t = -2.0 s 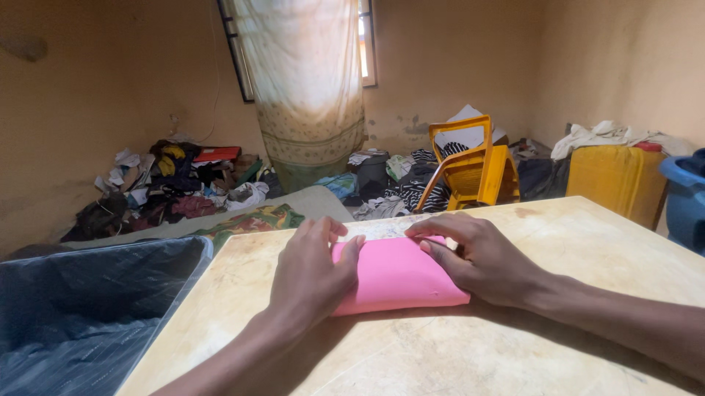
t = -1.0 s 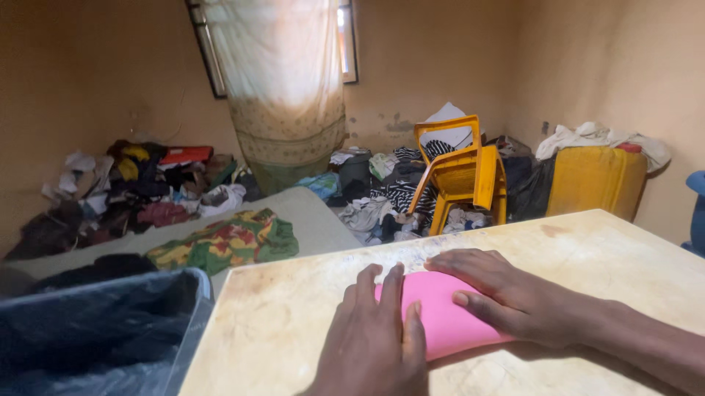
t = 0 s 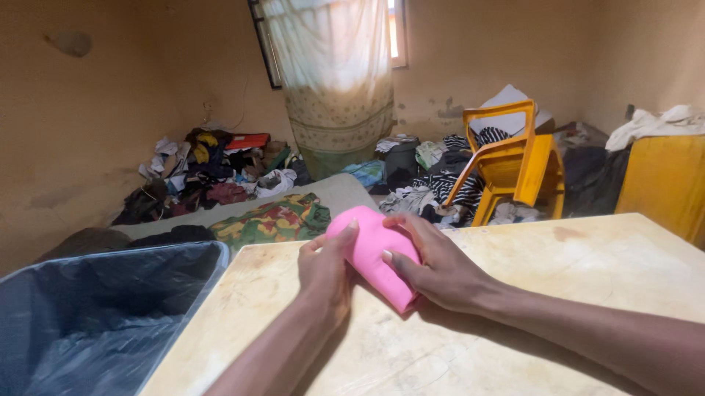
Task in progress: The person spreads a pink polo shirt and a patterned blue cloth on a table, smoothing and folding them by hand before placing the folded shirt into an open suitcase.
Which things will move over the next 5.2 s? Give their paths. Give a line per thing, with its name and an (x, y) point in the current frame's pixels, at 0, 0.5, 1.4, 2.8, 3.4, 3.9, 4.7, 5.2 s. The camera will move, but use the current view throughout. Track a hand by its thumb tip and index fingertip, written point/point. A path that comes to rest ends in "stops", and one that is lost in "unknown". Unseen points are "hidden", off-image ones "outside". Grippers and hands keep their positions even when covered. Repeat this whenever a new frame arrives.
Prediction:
folded pink polo shirt: (373, 256) (387, 280) (370, 315) outside outside outside hidden hidden
blue and black patterned cloth: hidden hidden hidden hidden hidden hidden (558, 187) outside
left hand: (351, 224)/(343, 230) (385, 248)/(385, 228) (378, 245)/(390, 260) outside outside (169, 358)/(166, 351) (504, 320)/(498, 242) (700, 377)/outside
right hand: (386, 256)/(386, 227) (376, 221)/(384, 227) (402, 220)/(400, 229) (110, 359)/(136, 344) (145, 324)/(166, 323) (226, 290)/(225, 285) (560, 246)/(566, 242) outside

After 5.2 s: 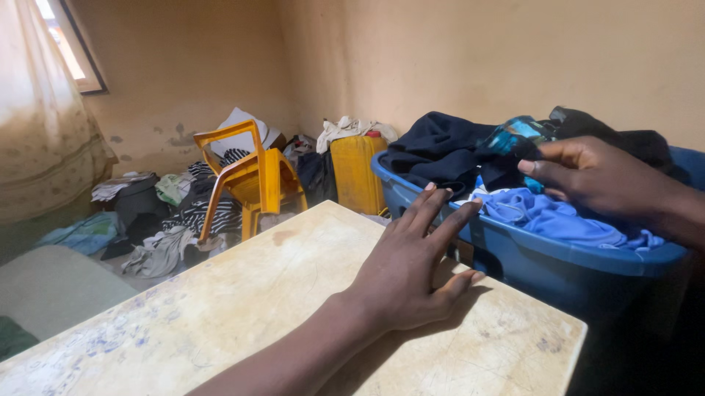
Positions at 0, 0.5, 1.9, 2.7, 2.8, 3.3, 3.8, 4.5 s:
blue and black patterned cloth: (515, 140) outside (450, 218) (358, 260) (358, 268) (260, 281) (257, 298) (267, 292)
left hand: (475, 277)/(476, 197) (551, 214)/(607, 242) (289, 153)/(314, 172) (350, 235)/(365, 210) (344, 255)/(358, 242) (98, 240)/(129, 239) (221, 335)/(253, 295) (158, 300)/(191, 261)
right hand: (525, 166)/(546, 190) (490, 261)/(504, 294) (489, 206)/(493, 186) (387, 214)/(387, 199) (379, 216)/(373, 208) (370, 178)/(386, 187) (289, 264)/(278, 234) (322, 232)/(310, 234)

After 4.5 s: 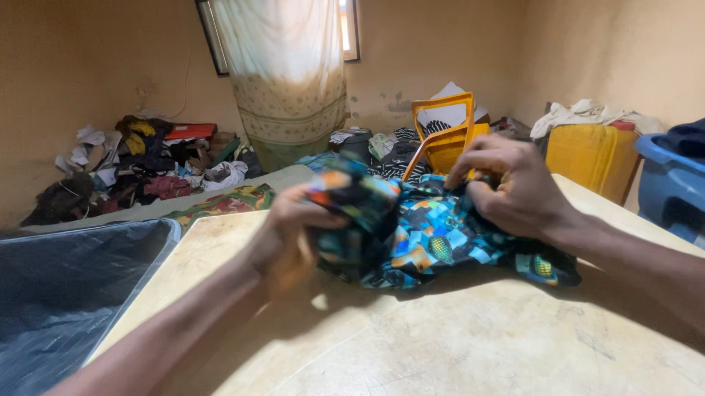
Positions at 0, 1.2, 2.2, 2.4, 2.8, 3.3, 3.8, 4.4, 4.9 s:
blue and black patterned cloth: (419, 231) (411, 260) (424, 246) (432, 256) (417, 257) (416, 232) (431, 262) (436, 236) (447, 235)
left hand: (336, 220)/(358, 192) (363, 186)/(377, 184) (363, 196)/(375, 210) (367, 178)/(396, 216) (322, 188)/(345, 190) (330, 209)/(323, 219) (397, 126)/(421, 147) (389, 162)/(403, 164) (411, 188)/(408, 192)
right hand: (470, 184)/(456, 185) (452, 169)/(443, 181) (461, 159)/(444, 146) (461, 167)/(432, 149) (456, 208)/(450, 177) (521, 150)/(516, 141) (456, 221)/(425, 183) (471, 186)/(461, 178) (499, 157)/(471, 164)

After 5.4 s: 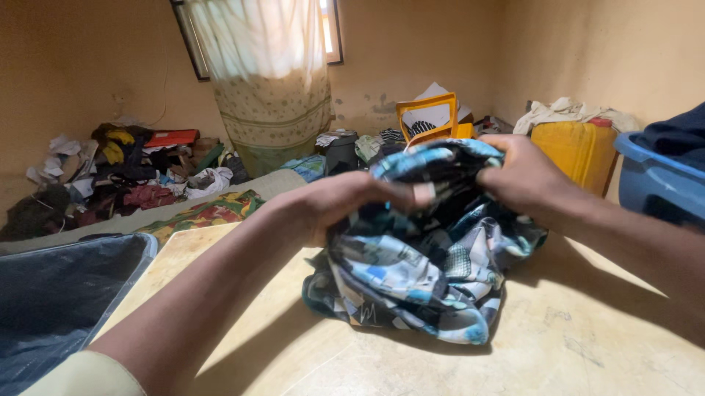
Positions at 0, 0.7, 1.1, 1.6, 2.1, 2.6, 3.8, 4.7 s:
blue and black patterned cloth: (421, 247) (422, 244) (435, 231) (432, 237) (443, 230) (449, 235) (483, 231) (476, 235)
left hand: (412, 196)/(417, 211) (396, 172)/(414, 180) (383, 156)/(391, 168) (417, 202)/(416, 216) (366, 146)/(396, 148) (397, 158)/(422, 169) (451, 239)/(449, 163) (473, 214)/(481, 199)
right hand: (474, 177)/(459, 163) (472, 185)/(450, 164) (478, 159)/(452, 150) (486, 156)/(463, 155) (471, 164)/(443, 160) (474, 155)/(440, 161) (471, 198)/(452, 177) (477, 169)/(456, 156)

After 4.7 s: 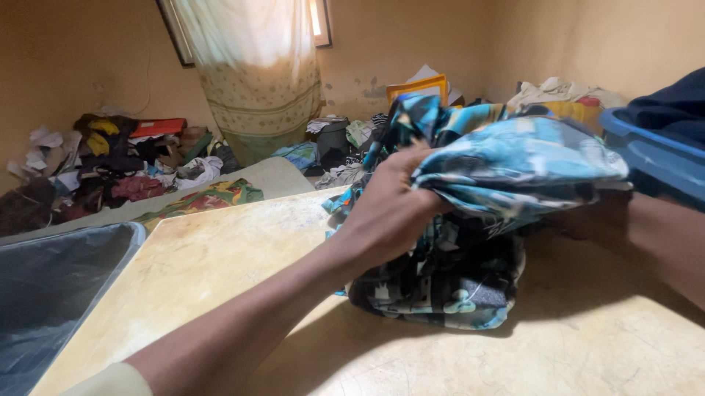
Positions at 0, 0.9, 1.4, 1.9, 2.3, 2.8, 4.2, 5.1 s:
blue and black patterned cloth: (463, 215) (453, 222) (446, 229) (405, 222) (394, 224) (397, 244) (392, 269) (407, 260)
left hand: (458, 193)/(467, 178) (418, 172)/(426, 166) (373, 165)/(397, 173) (354, 129)/(371, 145) (317, 137)/(330, 138) (372, 161)/(350, 132) (349, 136)/(380, 155) (411, 180)/(396, 182)
right hand: (465, 149)/(444, 137) (486, 202)/(477, 193) (439, 184)/(436, 173) (478, 123)/(467, 125) (503, 131)/(479, 135) (459, 149)/(423, 136) (411, 242)/(401, 229) (443, 143)/(417, 129)

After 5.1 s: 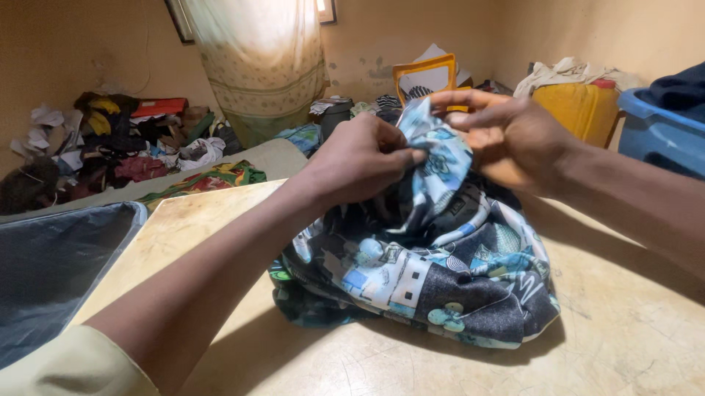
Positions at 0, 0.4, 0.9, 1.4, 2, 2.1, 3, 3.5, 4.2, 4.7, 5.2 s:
blue and black patterned cloth: (416, 242) (407, 239) (412, 240) (410, 241) (407, 227) (407, 226) (413, 214) (396, 224) (416, 223) (390, 227) (398, 226)
left hand: (422, 159)/(406, 161) (350, 132)/(370, 132) (397, 103)/(389, 109) (374, 135)/(399, 152) (369, 117)/(382, 150) (392, 164)/(375, 189) (431, 102)/(439, 122) (367, 142)/(392, 147) (456, 156)/(447, 171) (366, 143)/(387, 144) (436, 121)/(445, 147)
right hand: (458, 118)/(430, 104) (425, 162)/(422, 161) (443, 112)/(416, 121) (414, 156)/(408, 118) (479, 124)/(475, 116) (494, 125)/(492, 112) (450, 180)/(441, 138) (436, 196)/(425, 182) (457, 197)/(454, 172) (439, 203)/(440, 187) (450, 177)/(449, 150)

